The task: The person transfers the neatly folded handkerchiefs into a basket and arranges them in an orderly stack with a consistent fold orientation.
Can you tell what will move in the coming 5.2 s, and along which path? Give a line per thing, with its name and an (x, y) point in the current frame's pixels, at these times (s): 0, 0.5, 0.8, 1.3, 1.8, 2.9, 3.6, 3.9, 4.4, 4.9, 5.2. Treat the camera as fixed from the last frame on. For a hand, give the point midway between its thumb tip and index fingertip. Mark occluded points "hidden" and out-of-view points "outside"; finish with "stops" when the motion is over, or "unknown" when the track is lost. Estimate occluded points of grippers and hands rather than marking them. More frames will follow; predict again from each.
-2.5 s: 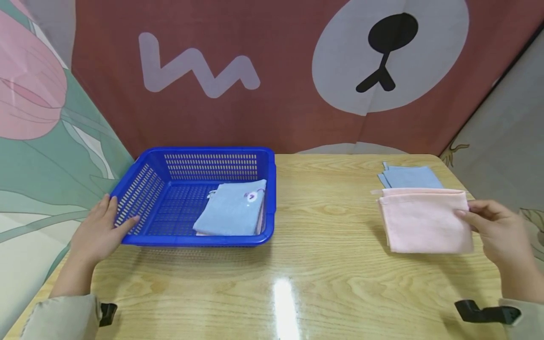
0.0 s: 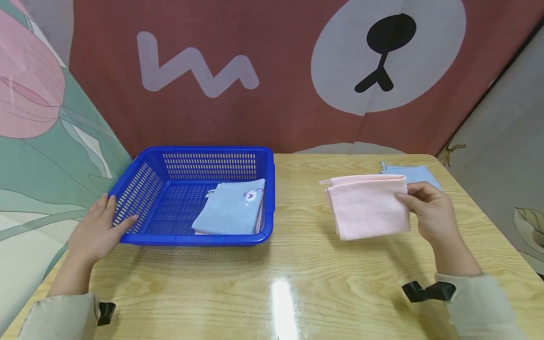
folded pink handkerchief: (369, 207) (358, 203) (352, 201) (339, 197) (327, 194) (300, 181) (282, 179) (271, 181) (259, 184) (249, 184) (242, 186)
right hand: (405, 192) (392, 187) (384, 185) (371, 180) (358, 176) (335, 161) (317, 160) (308, 163) (295, 167) (285, 167) (277, 169)

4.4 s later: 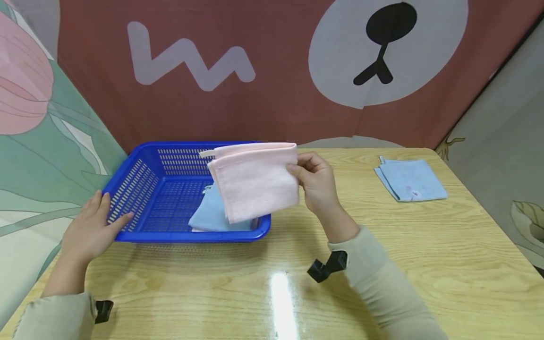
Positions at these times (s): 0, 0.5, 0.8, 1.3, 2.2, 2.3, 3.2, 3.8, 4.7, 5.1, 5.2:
folded pink handkerchief: (256, 181) (246, 181) (238, 183) (227, 187) (212, 189) (212, 188) (210, 188) (212, 197) (224, 202) stops
right hand: (293, 163) (283, 163) (275, 166) (265, 169) (245, 174) (245, 173) (226, 174) (228, 178) (249, 184) (256, 182) (259, 182)

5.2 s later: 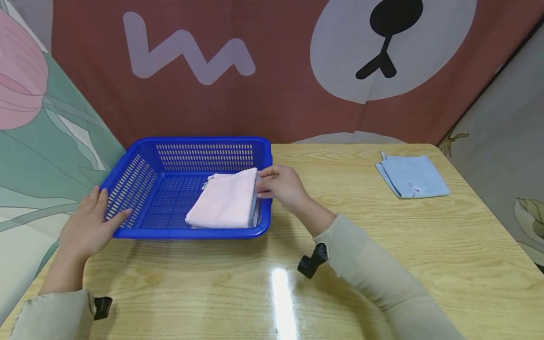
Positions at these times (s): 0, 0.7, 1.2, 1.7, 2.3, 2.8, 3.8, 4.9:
right hand: (259, 179) (282, 177) (302, 176) (317, 175) (336, 177) (352, 177) (391, 178) (419, 176)

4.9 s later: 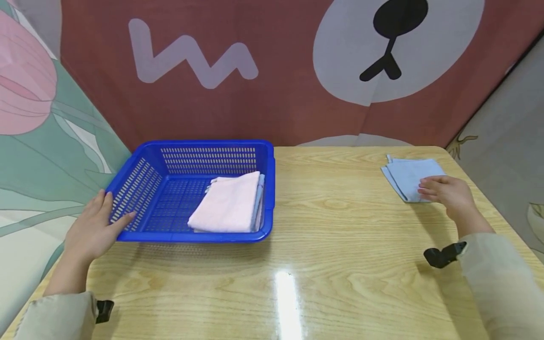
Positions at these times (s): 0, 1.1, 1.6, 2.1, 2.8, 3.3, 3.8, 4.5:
folded light blue handkerchief: (416, 178) (417, 180) (415, 180) (414, 179) (405, 176) (401, 174) (396, 172) (401, 167)
right hand: (426, 179) (449, 183) (449, 188) (447, 190) (438, 189) unknown

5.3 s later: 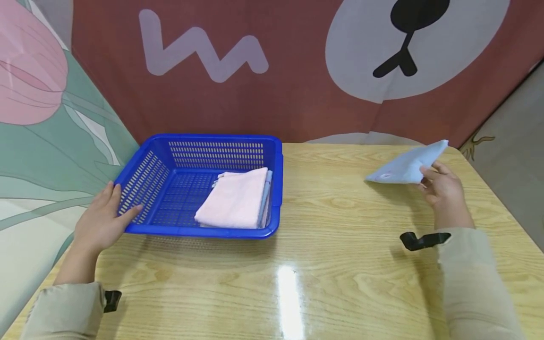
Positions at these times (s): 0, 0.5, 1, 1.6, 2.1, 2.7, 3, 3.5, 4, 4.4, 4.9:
folded light blue handkerchief: (409, 165) (397, 164) (389, 161) (377, 157) (359, 156) (335, 152) (323, 154) (302, 158) (276, 164) (257, 166) (240, 169)

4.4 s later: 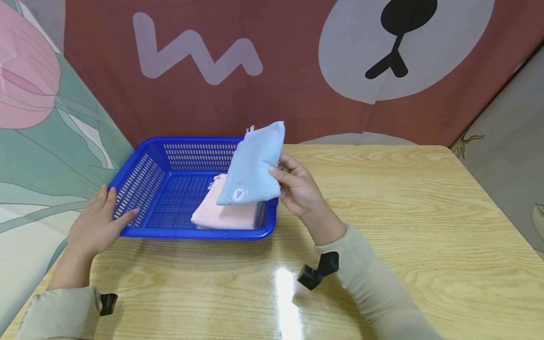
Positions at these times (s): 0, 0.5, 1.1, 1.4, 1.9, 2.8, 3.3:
folded light blue handkerchief: (253, 167) (237, 170) (222, 176) (218, 179) (222, 193) (229, 195) (231, 196)
right hand: (275, 163) (254, 163) (235, 167) (232, 170) (239, 180) (258, 193) (265, 196)

